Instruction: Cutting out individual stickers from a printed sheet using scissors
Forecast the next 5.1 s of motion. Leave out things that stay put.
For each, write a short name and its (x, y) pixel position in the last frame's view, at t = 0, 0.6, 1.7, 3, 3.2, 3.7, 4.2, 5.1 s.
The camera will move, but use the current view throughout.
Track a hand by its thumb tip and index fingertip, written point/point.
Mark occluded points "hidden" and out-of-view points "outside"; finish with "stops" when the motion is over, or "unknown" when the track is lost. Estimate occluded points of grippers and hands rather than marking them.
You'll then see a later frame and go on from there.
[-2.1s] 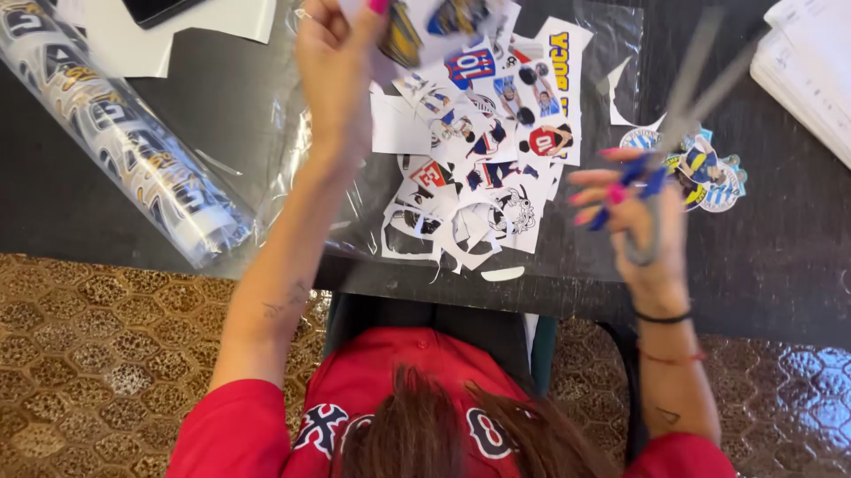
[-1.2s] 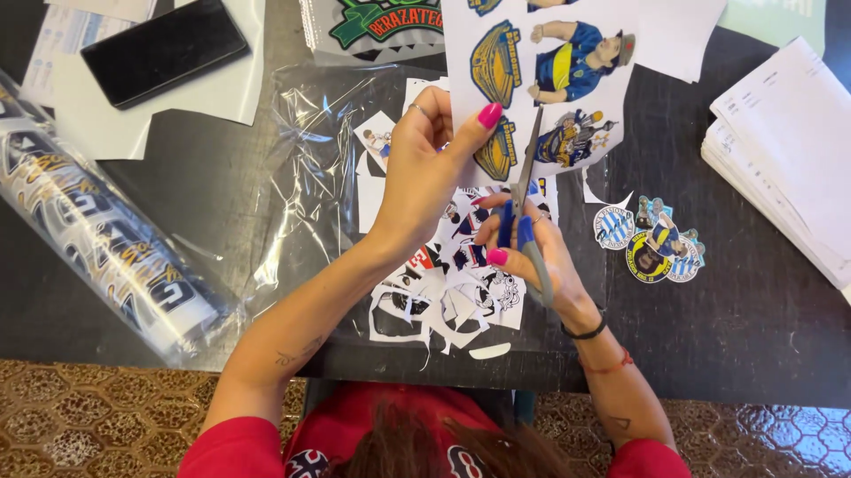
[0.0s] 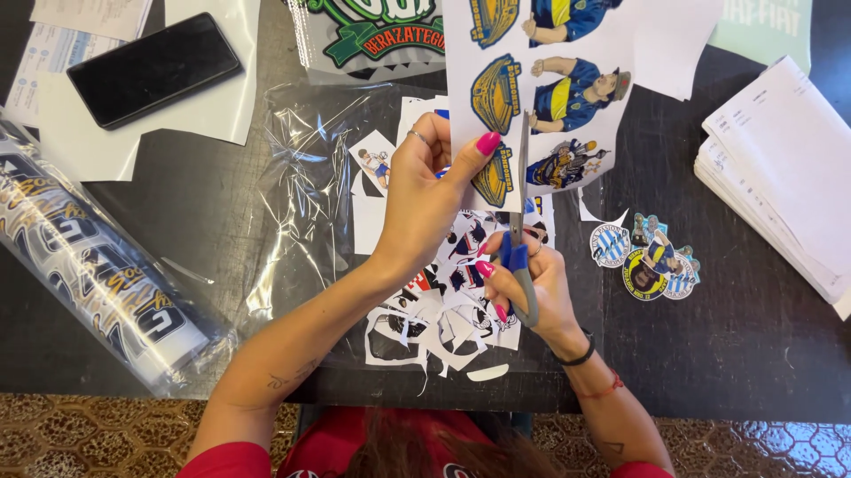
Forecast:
blue and gray scissors: (517, 228) (543, 229) (520, 254) (536, 245) (535, 241) (550, 242) (573, 195) (575, 182)
white sheet with yellow stadium stickers: (539, 100) (566, 128) (528, 146) (513, 222) (514, 217) (533, 236) (562, 246) (553, 244)
strip of blue and yellow footballer stickers: (576, 96) (598, 142) (563, 155) (595, 184) (591, 180) (600, 179) (619, 169) (620, 183)
left hand: (489, 138)/(474, 148) (526, 181)/(507, 188) (524, 145)/(513, 122) (511, 207)/(513, 184) (513, 201)/(502, 176) (525, 185)/(500, 211) (541, 208)/(529, 227) (531, 202)/(520, 221)
right hand: (482, 268)/(485, 254) (496, 254)/(505, 255) (486, 277)/(500, 277) (494, 282)/(512, 310) (495, 280)/(506, 297) (514, 286)/(533, 265) (550, 259)/(530, 244) (533, 261)/(528, 260)

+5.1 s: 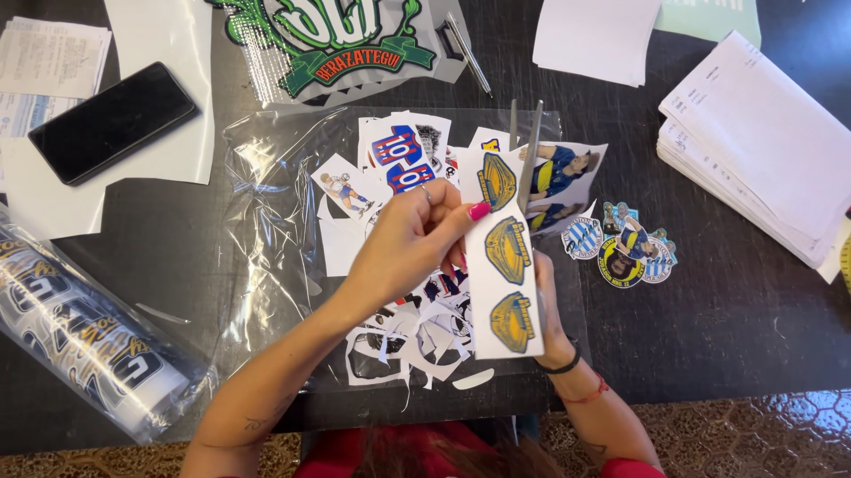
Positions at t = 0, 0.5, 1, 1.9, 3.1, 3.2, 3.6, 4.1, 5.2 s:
blue and gray scissors: (527, 186) (499, 241) (543, 177) (495, 210) (486, 224) (488, 219) (487, 215) (484, 194) (477, 207)
white sheet with yellow stadium stickers: (505, 251) (458, 256) (433, 260) (421, 182) (438, 157) (457, 167) (457, 162) (398, 170) (432, 154)
strip of blue and yellow footballer stickers: (564, 183) (496, 163) (433, 144) (433, 144) hidden hidden hidden hidden hidden
left hand: (477, 212)/(471, 231) (441, 210)/(438, 223) (442, 211)/(456, 200) (365, 179)/(397, 150) (410, 181)/(410, 160) (424, 191)/(422, 177) (424, 185)/(421, 170) (392, 174)/(382, 146) (429, 167)/(424, 162)
right hand: (495, 268)/(493, 267) (466, 285)/(482, 288) (469, 217)/(500, 176) (484, 257)/(467, 218) (464, 278)/(454, 237) (463, 273)/(455, 235) (457, 258)/(457, 241) (460, 239)/(449, 210) (434, 257)/(442, 232)

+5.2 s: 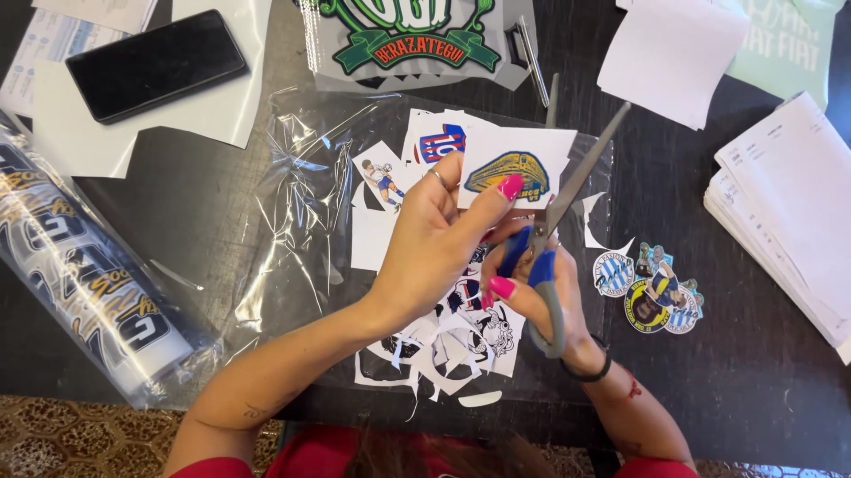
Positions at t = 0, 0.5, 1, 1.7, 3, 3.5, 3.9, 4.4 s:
white sheet with yellow stadium stickers: (513, 173) (515, 175) (510, 175) (514, 172) (492, 165) (484, 166) (486, 175) (500, 200)
left hand: (509, 187)/(500, 178) (511, 191)/(496, 189) (511, 191)/(503, 180) (513, 187)/(495, 184) (493, 184)/(473, 191) (483, 187)/(488, 172) (480, 193)/(490, 161) (486, 215)/(494, 202)
right hand: (487, 281)/(496, 253) (498, 275)/(504, 241) (502, 282)/(503, 254) (505, 276)/(511, 264) (497, 280)/(503, 270) (502, 287)/(499, 275) (494, 289)/(491, 270) (497, 286)/(495, 257)

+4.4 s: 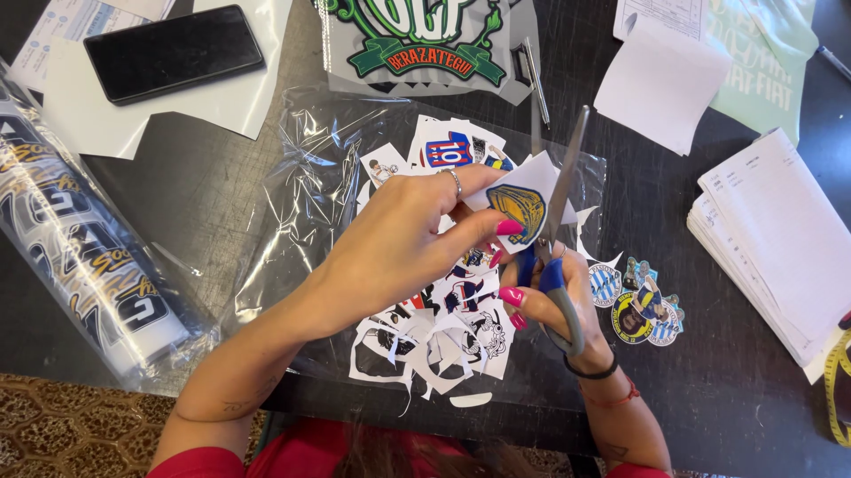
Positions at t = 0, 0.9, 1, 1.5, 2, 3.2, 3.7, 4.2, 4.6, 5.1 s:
blue and gray scissors: (545, 247) (534, 251) (534, 250) (532, 251) (546, 250) (551, 256) (544, 258) (539, 258) (553, 264) (552, 256)
white sheet with yellow stadium stickers: (519, 207) (507, 205) (507, 204) (503, 201) (535, 191) (539, 216) (528, 215) (528, 218) (535, 237) (526, 233)
left hand: (505, 220)/(511, 209) (487, 216)/(493, 138) (483, 211)/(489, 135) (474, 198)/(478, 123) (517, 208)/(466, 242) (509, 223)/(465, 249) (504, 227)/(460, 249) (505, 232)/(463, 253) (516, 248)/(469, 267) (496, 226)/(451, 256)
right hand: (505, 291)/(503, 264) (494, 298)/(496, 280) (493, 295)/(495, 280) (498, 300)/(495, 286) (495, 292)/(501, 277) (501, 304)/(504, 282) (498, 299)/(501, 284) (495, 303)/(495, 287) (504, 303)/(509, 302) (507, 304)/(508, 282)

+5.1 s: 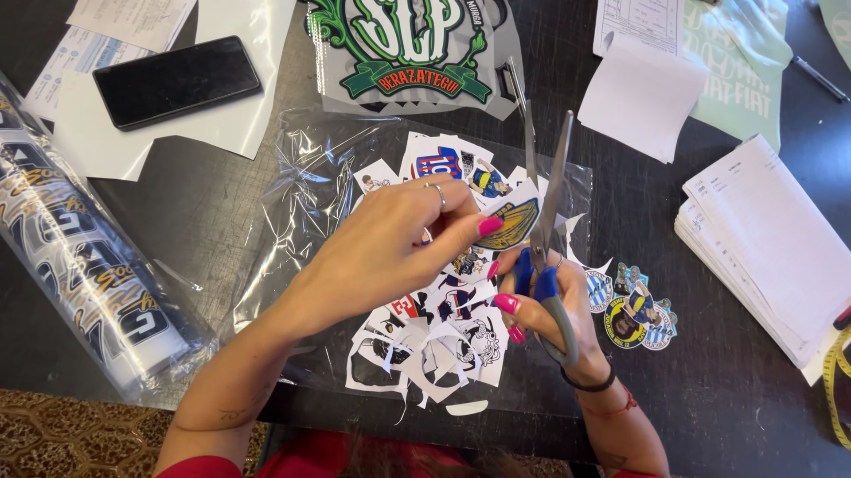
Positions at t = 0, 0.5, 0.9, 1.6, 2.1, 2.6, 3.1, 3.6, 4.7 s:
blue and gray scissors: (540, 250) (541, 250) (542, 253) (510, 258) (537, 253) (542, 257) (536, 258) (530, 259) (542, 270)
white sheet with yellow stadium stickers: (511, 223) (508, 221) (508, 218) (456, 207) (503, 168) (516, 193) (509, 189) (500, 193) (518, 222)
left hand: (483, 219)/(442, 247) (482, 213)/(440, 242) (481, 208)/(452, 238) (455, 164)/(424, 196) (495, 182)/(457, 221) (512, 207)/(461, 237) (498, 209)/(469, 229) (493, 212)/(459, 234) (509, 220)/(469, 241)
right hand: (499, 296)/(500, 277) (497, 293)/(501, 280) (499, 296)/(502, 282) (484, 313)/(484, 302) (494, 301)/(498, 284) (498, 308)/(498, 282) (490, 310)/(493, 295) (485, 312)/(488, 297) (510, 329)/(488, 293)

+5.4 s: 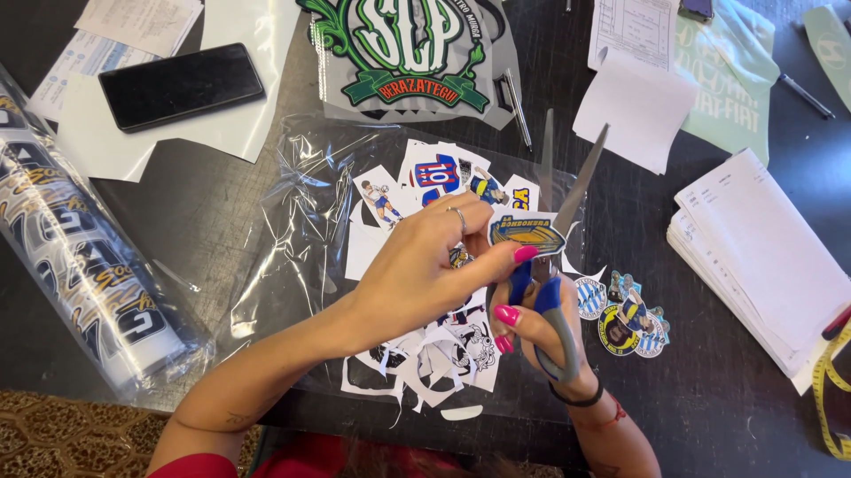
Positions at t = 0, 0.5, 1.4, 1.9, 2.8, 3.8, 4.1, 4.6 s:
blue and gray scissors: (543, 266) (540, 267) (518, 273) (513, 273) (522, 285) (529, 279) (531, 279) (538, 278)
white sheet with yellow stadium stickers: (527, 236) (520, 230) (488, 220) (485, 222) (499, 251) (524, 263) (537, 261) (524, 254)
left hand: (518, 247)/(470, 267) (505, 234)/(471, 251) (485, 204)/(455, 229) (480, 210)/(448, 231) (492, 236)/(462, 253) (513, 254)/(468, 272) (530, 262)/(479, 278) (519, 239)/(488, 280)
right hand: (496, 312)/(503, 331) (501, 315)/(500, 292) (484, 322)/(483, 310) (473, 322)/(479, 313) (483, 333)/(484, 309) (490, 325)/(490, 304) (484, 319)/(495, 339) (497, 317)/(496, 299)

